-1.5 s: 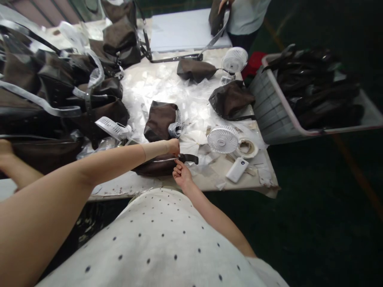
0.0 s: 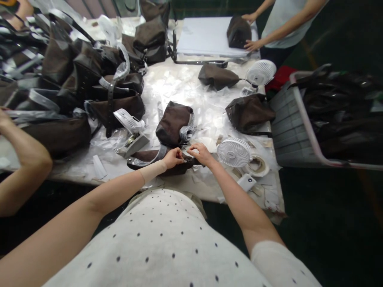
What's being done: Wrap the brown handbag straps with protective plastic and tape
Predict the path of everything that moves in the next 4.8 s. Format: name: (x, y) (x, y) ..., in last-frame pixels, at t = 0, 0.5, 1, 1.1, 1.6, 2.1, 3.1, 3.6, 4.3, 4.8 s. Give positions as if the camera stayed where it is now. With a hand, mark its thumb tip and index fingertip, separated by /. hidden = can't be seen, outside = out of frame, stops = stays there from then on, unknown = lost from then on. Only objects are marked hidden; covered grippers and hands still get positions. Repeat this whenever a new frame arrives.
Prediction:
brown handbag with plastic-wrapped strap: (165, 165) (165, 164) (166, 165) (165, 165) (164, 164) (164, 166) (157, 157) stops
brown handbag with coiled wrapped strap: (174, 124) (174, 124) (174, 124) (174, 124) (174, 124) (174, 124) (174, 124) (172, 123) (170, 124) (166, 123)
left hand: (185, 162)/(180, 156) (183, 159)/(181, 155) (184, 159)/(189, 158) (183, 159)/(186, 158) (182, 159)/(184, 157) (170, 158)/(167, 145) (161, 134)/(156, 129) (164, 123)/(163, 125) (128, 106)/(130, 108) (139, 114)/(140, 110)

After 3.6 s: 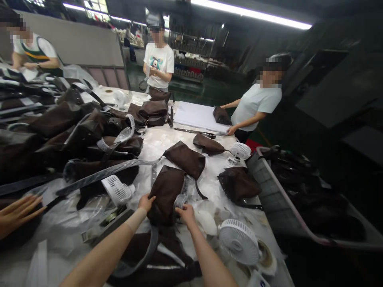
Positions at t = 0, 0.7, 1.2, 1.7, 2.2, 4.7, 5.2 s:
brown handbag with coiled wrapped strap: (166, 194) (167, 205) (162, 201) (162, 200) (161, 203) hidden (154, 208)
left hand: (157, 195)/(155, 195) (122, 180)/(123, 179) (133, 190)/(136, 184) (165, 208)/(159, 202) (153, 213)/(151, 205) unknown
right hand: (176, 207)/(181, 211) (171, 222)/(171, 223) (168, 225)/(168, 225) (158, 235)/(158, 230) (192, 191)/(193, 189) unknown

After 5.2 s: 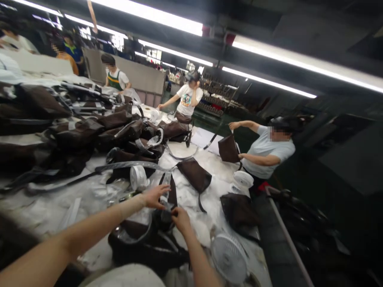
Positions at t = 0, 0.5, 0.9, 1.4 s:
brown handbag with plastic-wrapped strap: (150, 243) (150, 243) (145, 254) (141, 250)
brown handbag with coiled wrapped strap: (168, 195) (169, 204) stops
left hand: (163, 203)/(165, 192) (168, 213)/(171, 208) (122, 264)/(140, 227) (148, 256)/(155, 237)
right hand: (174, 220)/(170, 217) (181, 223)/(181, 221) (186, 218)/(186, 220) (193, 285)/outside

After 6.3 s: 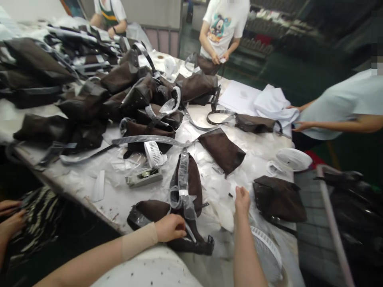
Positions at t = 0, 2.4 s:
brown handbag with plastic-wrapped strap: (168, 227) (167, 238)
left hand: (186, 232)/(185, 232) (173, 237)/(171, 227)
right hand: (239, 183)/(236, 183) (227, 263)/(223, 264)

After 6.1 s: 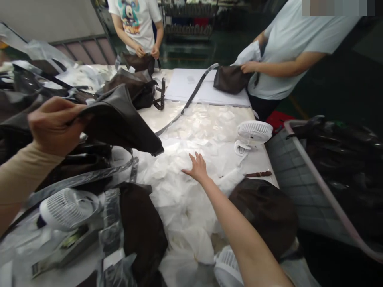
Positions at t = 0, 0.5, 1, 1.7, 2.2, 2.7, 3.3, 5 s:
brown handbag with long loose strap: hidden hidden hidden (148, 109) (169, 140) (183, 173) stops
small clear plastic sleeve: hidden hidden hidden (152, 159) (168, 180) (184, 285) outside outside
right hand: (185, 170)/(191, 155) (197, 178)/(196, 176) (159, 172)/(157, 168) (145, 166)/(147, 162) (172, 182)/(175, 182) (214, 270)/(209, 249) outside outside

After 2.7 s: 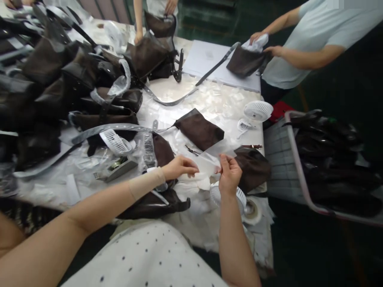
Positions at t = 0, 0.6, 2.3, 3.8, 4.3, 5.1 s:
brown handbag with plastic-wrapped strap: (153, 205) (153, 205) hidden (102, 242) (106, 238) (105, 238)
small clear plastic sleeve: (206, 165) (175, 226) (218, 220) (218, 205) (211, 205) (211, 206)
left hand: (200, 172)/(200, 171) (175, 229)/(169, 231) unknown
right hand: (224, 156)/(220, 156) (181, 217)/(179, 210) (247, 213)/(243, 204) (217, 202)/(217, 196) (211, 201)/(211, 197) (207, 204)/(206, 200)

